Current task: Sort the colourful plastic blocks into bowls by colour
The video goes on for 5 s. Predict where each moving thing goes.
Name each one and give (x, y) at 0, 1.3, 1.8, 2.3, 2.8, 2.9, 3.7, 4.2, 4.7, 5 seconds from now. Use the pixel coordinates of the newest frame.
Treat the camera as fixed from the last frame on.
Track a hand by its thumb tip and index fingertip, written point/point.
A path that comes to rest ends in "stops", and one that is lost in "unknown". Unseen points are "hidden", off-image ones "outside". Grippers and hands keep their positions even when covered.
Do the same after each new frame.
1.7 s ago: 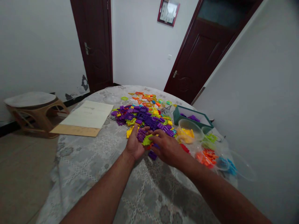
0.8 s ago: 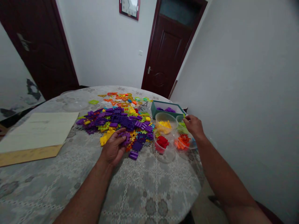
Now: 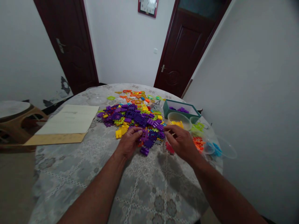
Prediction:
left hand: (144, 131)/(142, 130) (152, 154)/(150, 134) (151, 156)/(147, 134) (150, 150)/(141, 130) (143, 144)/(142, 129) (141, 143)/(142, 129) (139, 144)/(144, 127) (140, 136)/(137, 126) (135, 133)/(135, 128) (130, 129)/(135, 129)
right hand: (166, 133)/(164, 130) (148, 124)/(150, 120) (149, 124)/(151, 121) (142, 125)/(146, 125) (143, 130)/(145, 129) (143, 131)/(143, 131) (147, 131)/(144, 129) (147, 131)/(142, 130) (144, 132)/(142, 129) (139, 134)/(139, 130)

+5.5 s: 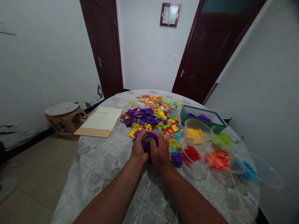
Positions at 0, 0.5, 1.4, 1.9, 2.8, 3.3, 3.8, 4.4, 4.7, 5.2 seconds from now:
handful of mixed blocks: (149, 141) (147, 139) (143, 135) (145, 136) (144, 137) (144, 137) (144, 138) (144, 138) (143, 138) (142, 137)
purple ridged block: hidden hidden (141, 142) (140, 144) (140, 144) (141, 144) (142, 145) (143, 145) (145, 154) (141, 173)
right hand: (152, 138)/(150, 133) (152, 131)/(152, 127) (160, 134)/(162, 130) (171, 159)/(169, 158) (181, 148)/(176, 143) (177, 165)/(171, 153) (162, 154)/(163, 151) (161, 168)/(157, 163) (157, 171)/(154, 160) (162, 165)/(159, 158)

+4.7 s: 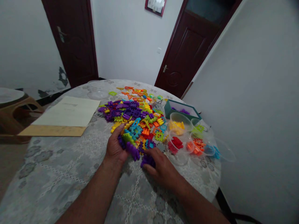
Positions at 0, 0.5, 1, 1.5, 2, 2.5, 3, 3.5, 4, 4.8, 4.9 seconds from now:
handful of mixed blocks: (131, 134) (129, 133) (129, 134) (129, 132) (128, 134) (128, 134) (128, 133) (133, 137) (139, 142) (130, 143) (128, 143)
purple ridged block: (133, 151) (128, 172) (128, 172) (128, 172) (128, 172) (118, 193) (143, 170) hidden hidden hidden hidden
small bunch of purple blocks: (148, 161) (151, 158) (177, 125) hidden hidden hidden hidden hidden hidden hidden hidden
blue square frame block: hidden hidden hidden hidden hidden hidden hidden hidden (147, 135) (165, 125) (165, 125)
lime green square block: (128, 139) (127, 139) (126, 140) (126, 139) (125, 140) (126, 139) (125, 139) (129, 142) (134, 146) (125, 147) (124, 147)
left hand: (126, 125)/(127, 123) (124, 124)/(124, 122) (123, 125)/(124, 123) (123, 124)/(123, 122) (122, 124)/(124, 123) (122, 123)/(123, 122) (121, 123)/(123, 122) (129, 126)/(131, 125) (138, 131)/(142, 128) (130, 133)/(133, 129) (129, 133)/(133, 128)
right hand: (146, 167)/(143, 156) (151, 160)/(148, 153) (178, 128)/(175, 123) (190, 103)/(191, 99) (140, 173)/(132, 167) (133, 188)/(123, 179) (142, 176)/(137, 171) (181, 105)/(181, 100) (153, 134)/(150, 130) (169, 126)/(166, 121) (170, 126)/(166, 121)

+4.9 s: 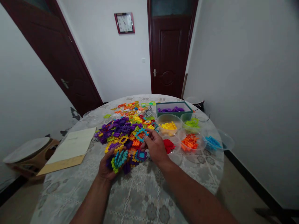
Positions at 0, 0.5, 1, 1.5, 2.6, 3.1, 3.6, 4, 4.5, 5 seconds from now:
blue square frame block: (142, 134) (150, 130) (215, 133) hidden hidden hidden hidden hidden hidden hidden
blue square block: hidden hidden (128, 153) (129, 155) (216, 134) (220, 138) hidden hidden hidden hidden
lime green toothed block: hidden hidden hidden hidden (125, 156) (125, 156) (125, 158) (124, 160) (164, 134) hidden
lime green square block: (114, 165) (116, 161) (119, 160) (119, 161) (114, 158) (115, 159) (116, 161) stops
right hand: (144, 135)/(144, 130) (155, 131)/(152, 125) (218, 133)/(219, 127) (136, 161)/(131, 153) (223, 139)/(224, 134) (228, 140)/(227, 136) (144, 165)/(139, 159) (126, 164)/(121, 161) (162, 137)/(160, 134) (191, 121)/(189, 119)

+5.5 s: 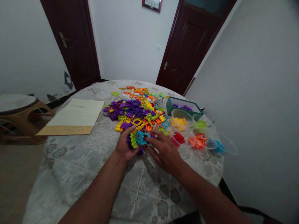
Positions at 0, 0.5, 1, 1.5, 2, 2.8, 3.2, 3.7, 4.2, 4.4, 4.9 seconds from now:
handful of mixed blocks: (137, 139) (136, 138) (135, 138) (137, 139) (137, 139) (134, 140) (137, 143) (138, 147) (138, 141) (139, 142) (146, 140)
blue square block: (146, 138) (158, 137) (224, 136) hidden hidden hidden hidden hidden hidden hidden hidden
blue window block: (140, 138) (142, 137) (141, 137) (143, 138) (143, 139) (224, 133) hidden hidden hidden hidden hidden
yellow toothed block: hidden hidden hidden hidden hidden (141, 130) (145, 134) (148, 138) (180, 121) (182, 118) hidden
dark purple square block: (129, 141) (129, 140) (128, 139) (130, 140) (131, 141) (129, 140) (133, 143) (134, 147) (136, 141) (138, 142) (148, 141)
lime green square block: (133, 141) (133, 139) (133, 139) (134, 140) (135, 140) (133, 142) (136, 145) (137, 149) (139, 141) hidden hidden
left hand: (137, 128)/(142, 127) (138, 128)/(142, 125) (138, 128)/(142, 124) (138, 128)/(143, 126) (139, 128)/(143, 128) (139, 130)/(145, 128) (143, 131)/(147, 133) (146, 131)/(150, 138) (137, 124)/(143, 132) (138, 127)/(143, 132) (147, 139)/(146, 129)
right hand: (150, 146)/(145, 140) (164, 146)/(160, 141) (223, 140)/(222, 137) (211, 142)/(207, 138) (146, 144)/(144, 134) (228, 136)/(225, 132) (217, 140)/(212, 136) (156, 139)/(153, 134) (184, 122)/(182, 121) (189, 116)/(187, 113) (147, 149)/(148, 134)

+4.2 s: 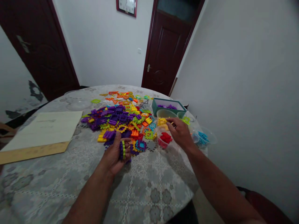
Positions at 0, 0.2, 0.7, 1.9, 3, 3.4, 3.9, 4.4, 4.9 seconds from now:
handful of mixed blocks: (123, 150) (124, 150) (131, 148) hidden hidden hidden hidden hidden hidden
dark purple square block: (121, 150) (124, 151) (133, 148) hidden hidden hidden hidden hidden hidden
lime green square block: (124, 150) hidden hidden (132, 145) (187, 114) hidden hidden hidden hidden
left hand: (120, 132)/(127, 139) (122, 135)/(127, 139) (132, 147)/(130, 135) (131, 142)/(130, 136) (123, 135)/(121, 135) (124, 137)/(120, 133) (125, 150)/(120, 139) (129, 161)/(118, 139) (131, 160)/(118, 138)
right hand: (168, 123)/(165, 121) (172, 116)/(170, 114) (133, 156)/(132, 141) (163, 113)/(161, 109) (192, 116)/(191, 112) (153, 147)/(149, 137) (135, 146)/(137, 140) (135, 139)/(135, 133) (135, 135)/(140, 131)

